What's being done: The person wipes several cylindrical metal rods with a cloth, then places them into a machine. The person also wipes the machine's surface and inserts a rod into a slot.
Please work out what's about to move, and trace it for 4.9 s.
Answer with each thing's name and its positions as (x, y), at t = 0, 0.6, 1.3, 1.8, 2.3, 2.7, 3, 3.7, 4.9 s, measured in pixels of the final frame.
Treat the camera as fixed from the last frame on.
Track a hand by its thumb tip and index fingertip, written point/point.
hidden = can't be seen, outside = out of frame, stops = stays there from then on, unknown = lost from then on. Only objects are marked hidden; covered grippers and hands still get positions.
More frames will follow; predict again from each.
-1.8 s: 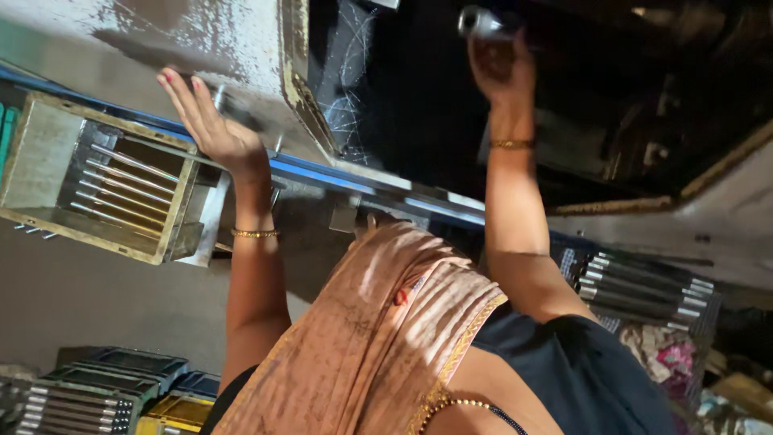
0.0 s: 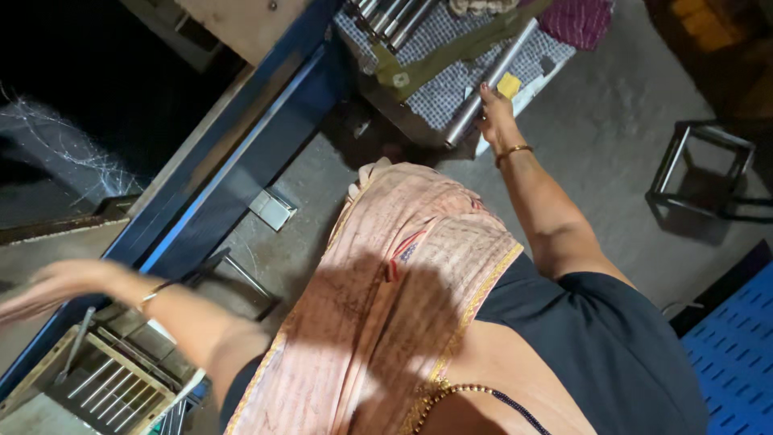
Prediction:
shiny silver metal tube: (492, 82) (481, 58) (478, 62) (478, 62) (478, 62) (478, 62) (478, 62) (478, 62) hidden
dark metal rod with shiny ends: (414, 22) (414, 22) (414, 22) outside outside outside outside (339, 68) outside
beige rag with pink patch: (486, 6) (486, 6) outside outside outside stops
white sliding machine door with handle: (42, 250) (42, 250) (42, 250) (42, 250) (42, 250) (42, 250) (42, 250) (42, 250) outside
left hand: (49, 274)/outside (339, 78)/(342, 51) (386, 51)/(385, 31) (390, 24)/(383, 19) (387, 7)/(395, 11) (400, 9)/(411, 17) (374, 52)/(376, 51) (272, 164)/(291, 154) outside
right hand: (480, 75)/(475, 81) (475, 54)/(475, 61) outside (459, 3)/outside outside outside outside (320, 107)/(310, 85) outside

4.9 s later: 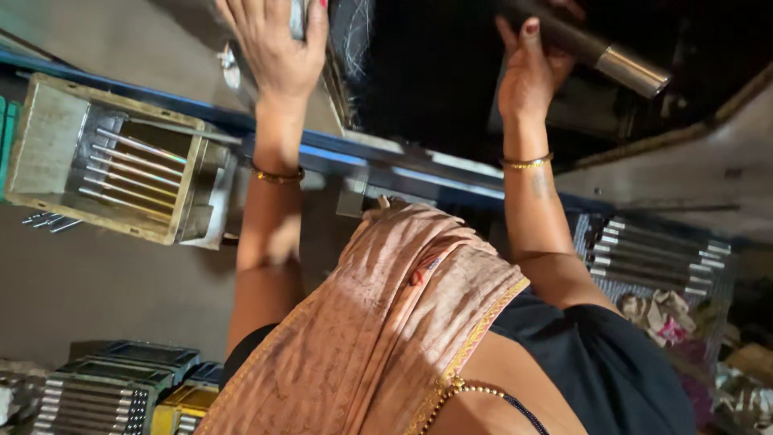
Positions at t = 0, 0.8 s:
dark metal rod with shiny ends: (562, 33) outside
white sliding machine door with handle: (157, 42) (140, 2)
left hand: (316, 2)/outside (304, 17)/outside
right hand: (531, 26)/(565, 1) outside

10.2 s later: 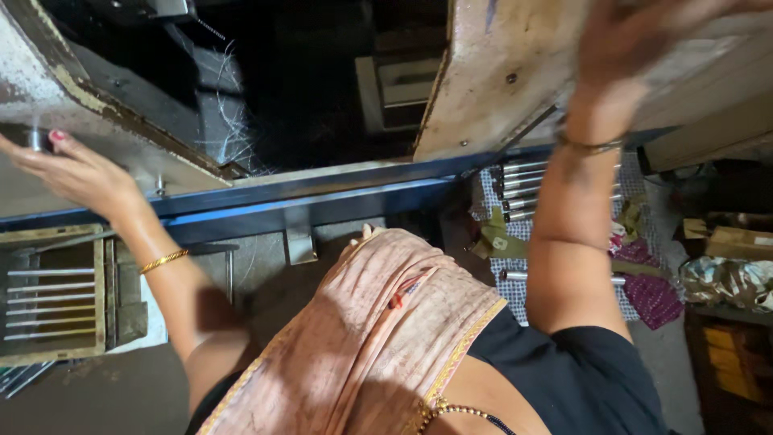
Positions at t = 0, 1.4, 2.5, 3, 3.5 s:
white sliding machine door with handle: (48, 139) (158, 2) (233, 94) (447, 201) (447, 201)
left hand: (56, 139)/outside (291, 139)/(230, 108) (382, 186)/(348, 141) (392, 240)/(410, 225) (442, 276)/(454, 264)
right hand: outside (420, 1)/outside unknown

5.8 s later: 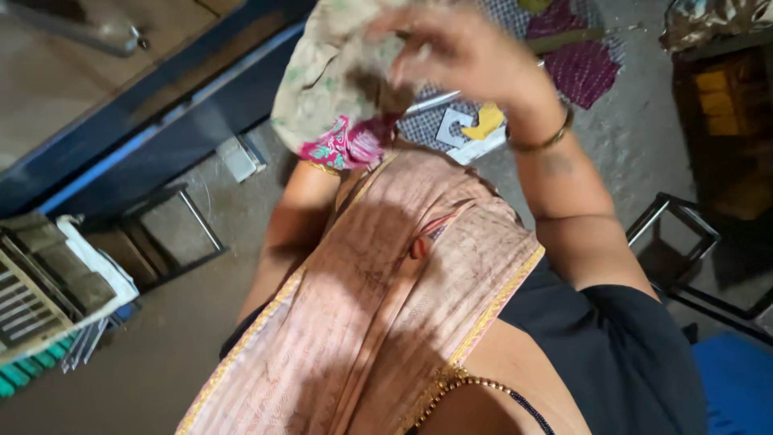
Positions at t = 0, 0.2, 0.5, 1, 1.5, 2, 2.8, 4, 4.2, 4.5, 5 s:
shiny silver metal tube: (444, 98) (444, 98) (475, 86) (495, 71) (469, 30) (533, 38) (567, 71) (343, 68) (296, 59) (322, 33) (330, 19)
beige rag with pink patch: (338, 82) (333, 89) (312, 97) (327, 80) (372, 89) (425, 114) (403, 109) (340, 71) (402, 106) (378, 108) (420, 107)
left hand: (373, 57)/(389, 31) (335, 52)/(349, 23) (314, 68)/(327, 41) (331, 56)/(346, 33) (400, 78)/(408, 53) (483, 108)/(478, 70) (438, 92)/(447, 66) (364, 37)/(359, 19) (443, 82)/(439, 60) (374, 75)/(398, 58) (329, 104)/outside
right hand: (415, 51)/(409, 38) (425, 74)/(428, 62) (411, 112)/(404, 105) (440, 72)/(438, 58) outside outside outside/(772, 70) (624, 60)/outside (549, 80)/outside (466, 67)/(394, 51) (462, 115)/(416, 60)

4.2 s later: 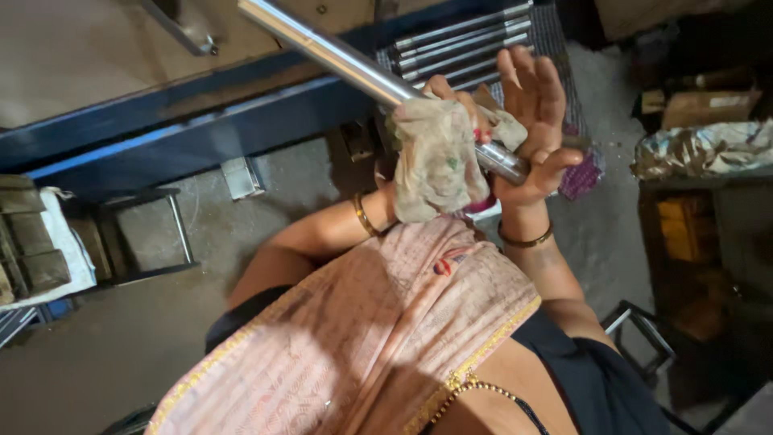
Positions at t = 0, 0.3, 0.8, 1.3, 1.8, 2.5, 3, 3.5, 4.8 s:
shiny silver metal tube: (386, 87) (402, 76) (405, 69) (371, 86) (394, 99) (348, 82) (322, 95) (371, 98) (351, 128)
beige rag with pink patch: hidden (447, 147) (483, 167) (528, 101) (481, 117) (509, 117) (488, 169) (486, 110) (543, 99)
left hand: (485, 141)/(484, 124) (425, 123)/(447, 115) (396, 131)/(444, 31) (322, 37)/(341, 71) (390, 61)/(377, 89) (314, 25)/(311, 55) (285, 60)/(282, 86) (386, 89)/(376, 101) (347, 109)/(330, 123)
right hand: (579, 156)/(543, 61) (504, 135)/(438, 111) (490, 174)/(454, 124) (580, 106)/(543, 94) (423, 123)/(440, 96) (432, 129)/(449, 108) (468, 159)/(452, 152) (407, 157)/(409, 123) (510, 112)/(524, 105)

